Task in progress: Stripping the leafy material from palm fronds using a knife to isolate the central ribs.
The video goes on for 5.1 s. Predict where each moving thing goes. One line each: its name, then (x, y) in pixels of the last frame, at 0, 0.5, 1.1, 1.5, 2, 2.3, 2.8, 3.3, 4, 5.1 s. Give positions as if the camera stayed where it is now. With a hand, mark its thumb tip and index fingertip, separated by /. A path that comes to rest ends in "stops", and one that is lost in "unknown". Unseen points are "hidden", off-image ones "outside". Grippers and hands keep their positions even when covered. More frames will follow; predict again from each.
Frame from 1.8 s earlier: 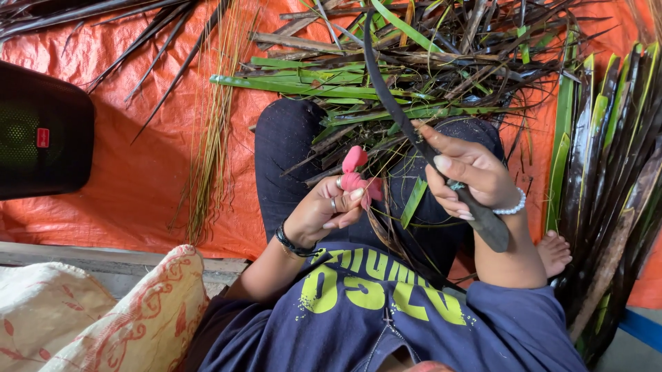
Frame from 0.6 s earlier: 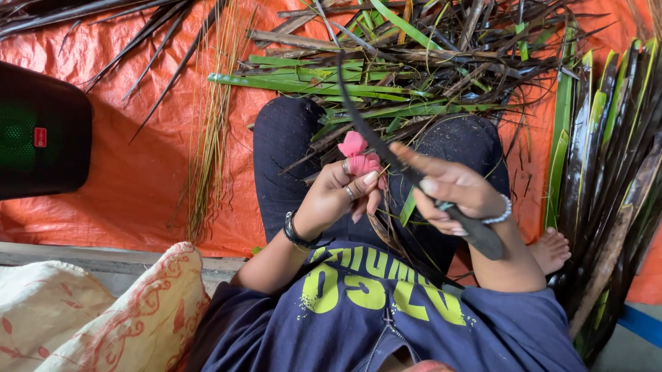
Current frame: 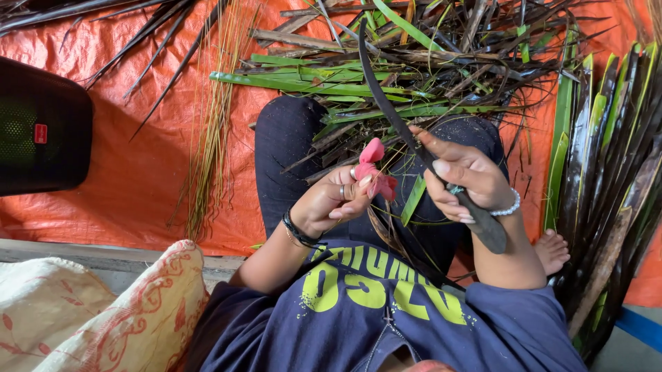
curved knife: (420, 151) (421, 148) (489, 100) (616, 71) (383, 175) (449, 122) (638, 95) (381, 208) (455, 126) (412, 161)
green palm leaflet rib: (376, 174) (372, 175) (352, 172) (339, 168) (355, 184) (336, 186) (260, 148) (331, 143) (424, 137) (402, 146)
left hand: (367, 180)/(372, 192) (359, 184)/(362, 194) (340, 203)/(343, 194) (323, 199)/(336, 161) (346, 196)/(348, 197) (327, 203)/(330, 203) (272, 157)/(268, 160) (62, 342)/(120, 329) (177, 139)/(166, 135) (378, 163)/(385, 159)
right hand: (439, 168)/(413, 130) (439, 162)/(411, 127) (497, 106)/(484, 58) (629, 62)/(639, 9) (401, 182)/(369, 155) (461, 141)/(433, 104) (635, 137)/(653, 58) (390, 196)/(325, 172) (465, 127)/(442, 97) (416, 160)/(395, 135)

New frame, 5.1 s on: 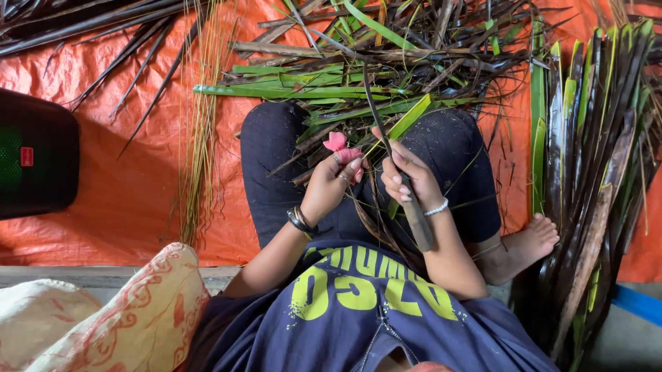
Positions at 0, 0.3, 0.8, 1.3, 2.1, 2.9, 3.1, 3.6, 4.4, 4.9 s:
curved knife: (391, 155) (382, 160) (421, 114) (373, 156) (368, 156) (392, 142) (399, 132) (403, 133) (377, 160) (415, 131)
green palm leaflet rib: (381, 142) (383, 145) (382, 147) (368, 141) (367, 144) (367, 145) (366, 144) (367, 145) (363, 141) (360, 141)
left hand: (359, 160)/(366, 155) (361, 164)/(368, 169) (352, 171)/(361, 179) (344, 181)/(350, 177) (355, 166)/(357, 161) (351, 172)/(351, 165) (351, 173)/(350, 164) (348, 172)/(351, 171) (344, 171)/(342, 164) (338, 172)/(338, 168)
right hand: (394, 153)/(373, 132) (387, 164)/(366, 144) (426, 120)/(415, 115) (381, 159)/(358, 140) (375, 160)/(357, 144) (396, 141)/(380, 117) (401, 134)/(381, 110) (402, 130)/(387, 107) (380, 163)/(365, 128) (420, 127)/(399, 99)

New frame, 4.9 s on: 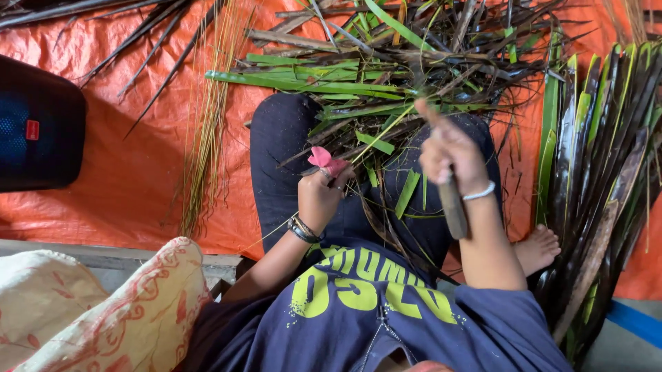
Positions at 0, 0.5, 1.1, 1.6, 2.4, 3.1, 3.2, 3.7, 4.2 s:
curved knife: (432, 134) (445, 131) (474, 125) (447, 123) (467, 115) (624, 177) (629, 183) (599, 133) (525, 212)
green palm leaflet rib: (374, 141) (378, 145) (366, 147) (306, 106) (231, 92) hidden hidden hidden hidden
long brown palm leaflet: (603, 238) (603, 238) (603, 238) (603, 238) (603, 238) (603, 238) (612, 247) (571, 209) (525, 288)
left hand: (350, 169)/(350, 166) (356, 173)/(355, 166) (342, 176)/(341, 168) (162, 24)/(171, 41) (226, 133)/(226, 129) (262, 90)/(252, 70) (271, 92)/(264, 71) (354, 119)/(359, 98) (328, 125)/(335, 106)
right hand: (438, 131)/(418, 101) (444, 133)/(425, 104) (475, 121)/(462, 90) (450, 123)/(440, 100) (469, 110)/(464, 86) (608, 189)/(625, 181) (611, 195)/(623, 193) (577, 153)/(589, 151) (511, 228)/(523, 234)

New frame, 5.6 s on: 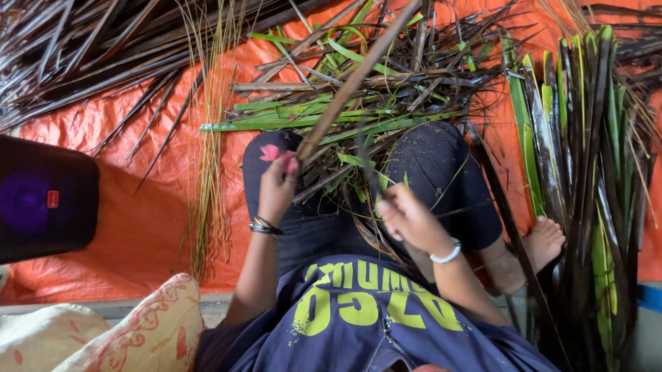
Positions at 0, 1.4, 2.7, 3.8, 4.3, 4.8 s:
curved knife: (383, 196) (361, 205) (352, 186) (466, 105) (538, 111) (373, 215)
long brown palm leaflet: (357, 77) (471, 127) (393, 104) (394, 116) (166, 183) (294, 130)
brown palm leaf strip: hidden hidden hidden hidden (350, 139) (327, 143)
left hand: (299, 164)/(297, 159) (351, 195)/(360, 195) (340, 194)/(344, 207) (244, 199)/(254, 173) (163, 188)/(166, 181) (295, 160)/(292, 154)
right hand: (383, 205)/(381, 199) (370, 212)/(357, 210) (363, 196)/(348, 175) (461, 104)/(461, 100) (544, 93)/(550, 77) (367, 196)/(357, 203)

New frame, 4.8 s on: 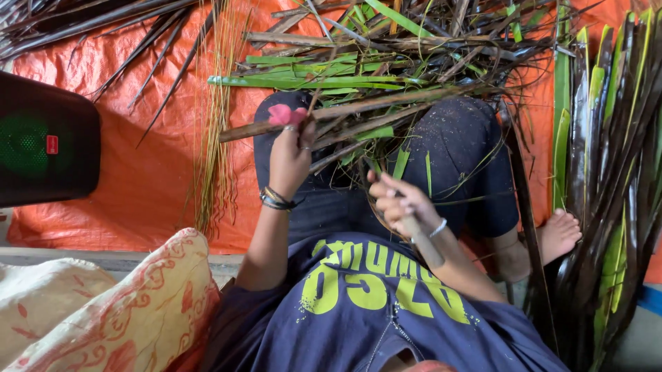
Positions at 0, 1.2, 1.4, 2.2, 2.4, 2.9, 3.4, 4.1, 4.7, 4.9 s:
curved knife: (391, 194) (376, 165) (377, 170) (392, 154) (440, 129) (451, 124) (437, 129) (377, 164) (375, 168) (427, 123)
long brown palm leaflet: (319, 93) (433, 97) (448, 88) (437, 100) (428, 115) (432, 109) (447, 86) (443, 90) (428, 85) (428, 89)
left hand: (314, 126)/(309, 120) (369, 163)/(368, 180) (367, 166)/(371, 180) (364, 167)/(359, 174) (359, 174)/(356, 181) (351, 174)/(351, 184) (341, 173)/(335, 191) (358, 164)/(358, 155) (352, 175)/(353, 173) (345, 181)/(346, 180)
right hand: (387, 173)/(375, 179) (389, 183)/(379, 150) (391, 188)/(381, 156) (404, 170)/(390, 131) (448, 134)/(433, 93) (454, 134)/(446, 92) (441, 137)/(425, 98) (386, 173)/(371, 141) (386, 176)/(366, 145) (431, 128)/(423, 89)

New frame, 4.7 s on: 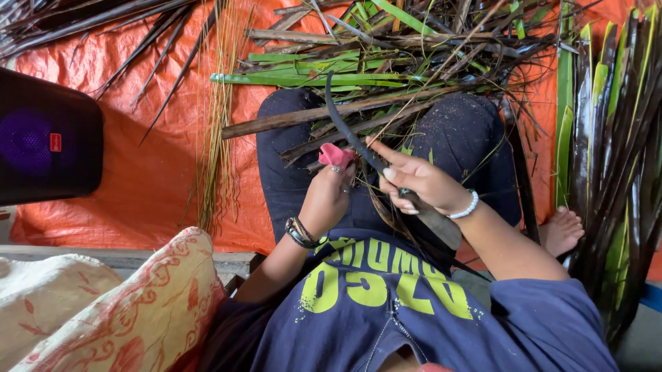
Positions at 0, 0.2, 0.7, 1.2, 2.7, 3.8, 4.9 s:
curved knife: (376, 165) (429, 121) (423, 122) (402, 133) outside (432, 111) (365, 159)
long brown palm leaflet: (429, 83) (429, 87) (429, 83) (426, 82) (222, 110) (200, 126) (380, 69)
left hand: (353, 173)/(354, 171) (347, 179)/(348, 178) (343, 178)/(347, 170) (345, 182)/(347, 180) (227, 167)/(231, 166) (217, 135)/(193, 125) (350, 144)/(356, 148)
right hand: (387, 173)/(368, 143) (432, 126)/(424, 87) (427, 129)/(416, 91) (410, 144)/(392, 105) outside (422, 113)/(409, 94) (370, 174)/(357, 150)

